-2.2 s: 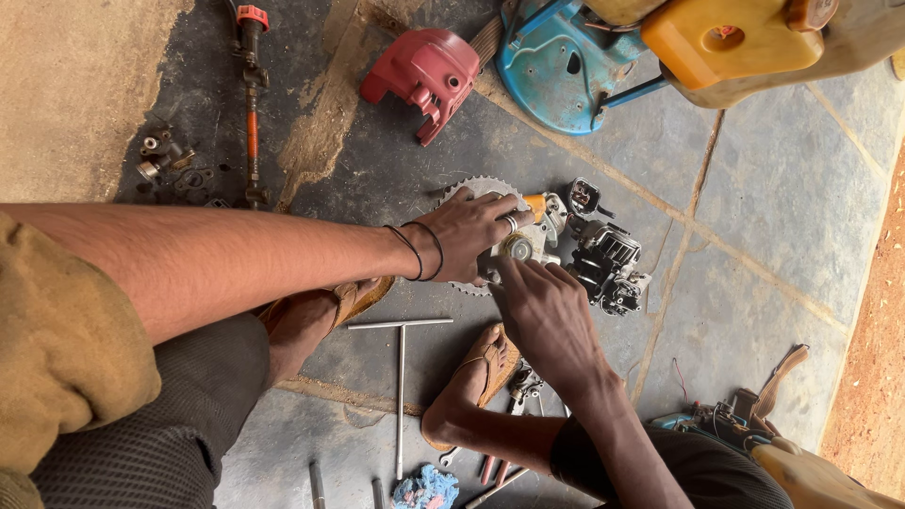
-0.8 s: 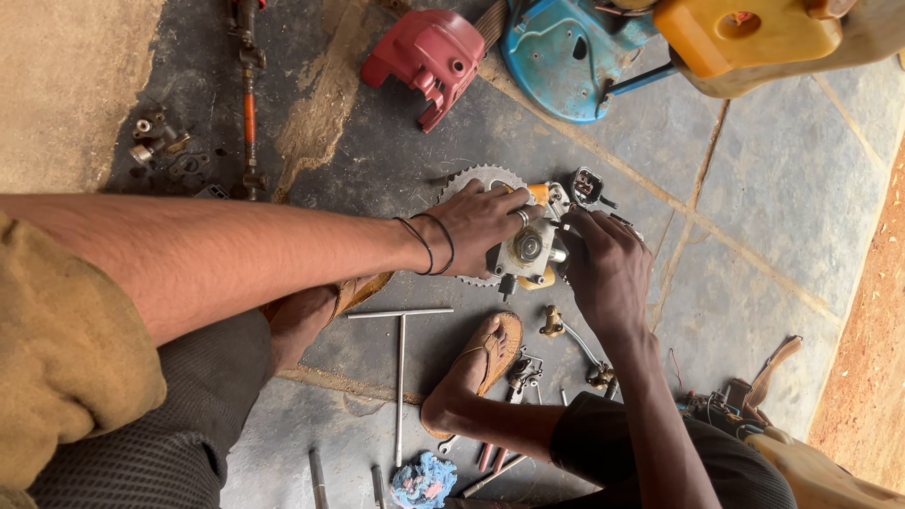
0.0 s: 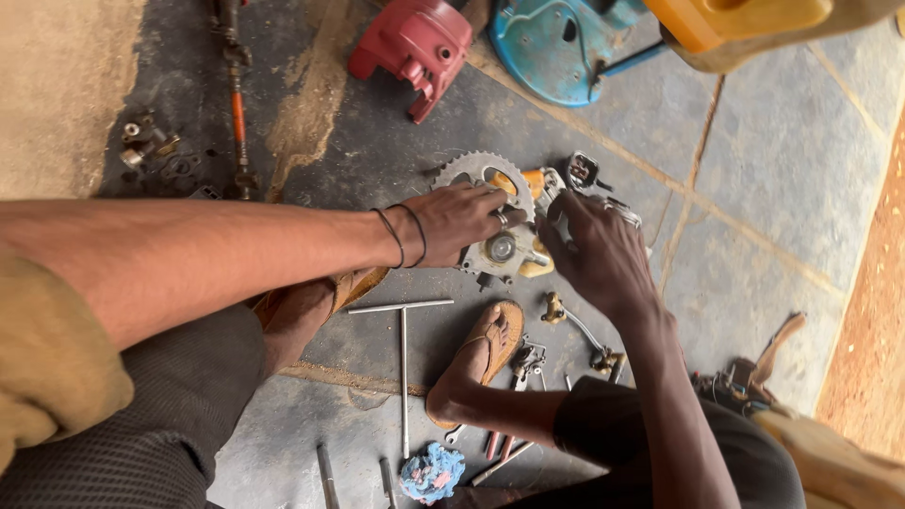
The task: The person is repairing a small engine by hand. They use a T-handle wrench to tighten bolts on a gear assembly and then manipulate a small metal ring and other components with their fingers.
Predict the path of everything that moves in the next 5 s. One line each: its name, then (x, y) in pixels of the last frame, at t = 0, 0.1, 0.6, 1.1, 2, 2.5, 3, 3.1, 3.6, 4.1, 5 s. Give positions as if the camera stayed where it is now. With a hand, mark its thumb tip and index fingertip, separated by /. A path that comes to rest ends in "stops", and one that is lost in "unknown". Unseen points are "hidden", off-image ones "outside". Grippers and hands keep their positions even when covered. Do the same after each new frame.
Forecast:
small steel wrench: (560, 232) (550, 245) (542, 235) (541, 234) (539, 233) (541, 240) (542, 247) hidden hidden hidden hidden
left hand: (469, 234)/(510, 216) (468, 239)/(481, 230) (469, 239)/(504, 220) (469, 241)/(509, 217) (468, 235)/(494, 225) (468, 241)/(522, 214) (470, 236)/(522, 210) (470, 238)/(524, 210) (466, 244)/(529, 213) (461, 283)/(520, 211) (451, 288)/(526, 219)
right hand: (537, 221)/(554, 221) (533, 243)/(552, 235) (533, 229)/(548, 228) (536, 235)/(548, 239) (528, 238)/(546, 235) (541, 230)/(553, 241) (524, 234)/(547, 235) (530, 230)/(540, 230) (530, 237)/(541, 238) (529, 233)/(546, 246) (535, 236)/(546, 252)

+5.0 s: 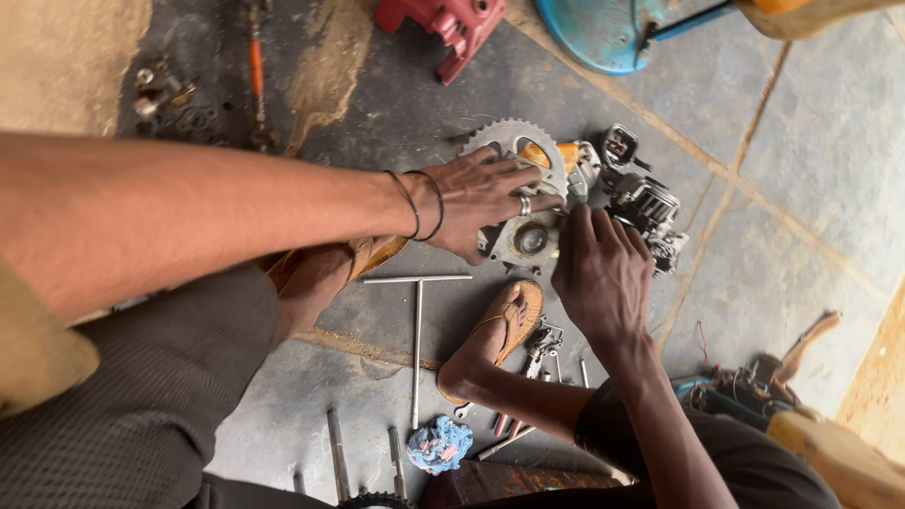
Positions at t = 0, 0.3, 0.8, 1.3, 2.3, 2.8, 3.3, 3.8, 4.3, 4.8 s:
metal gear assembly with toothed sprocket: (523, 192) (522, 191) (517, 195) (510, 194) (519, 181) (496, 161) (512, 170) (563, 182) (604, 260) (635, 354)
small steel wrench: hidden hidden hidden hidden hidden hidden hidden (592, 276) (633, 346) hidden
left hand: (469, 267)/(556, 196) (474, 274)/(557, 202) (460, 289)/(546, 246) (481, 294)/(554, 232) (501, 227)/(562, 190) (501, 219)/(541, 182) (485, 244)/(533, 169) (571, 292)/(595, 252) (600, 379)/(594, 355) (617, 438)/(633, 415)
right hand: (566, 218)/(576, 235) (576, 203)/(557, 231) (529, 266)/(549, 268) (561, 244)/(569, 252) (565, 223)/(572, 231) (542, 194)/(522, 222) (557, 212)/(539, 213) (641, 268)/(598, 242) (650, 344)/(632, 315) (536, 282)/(553, 269)

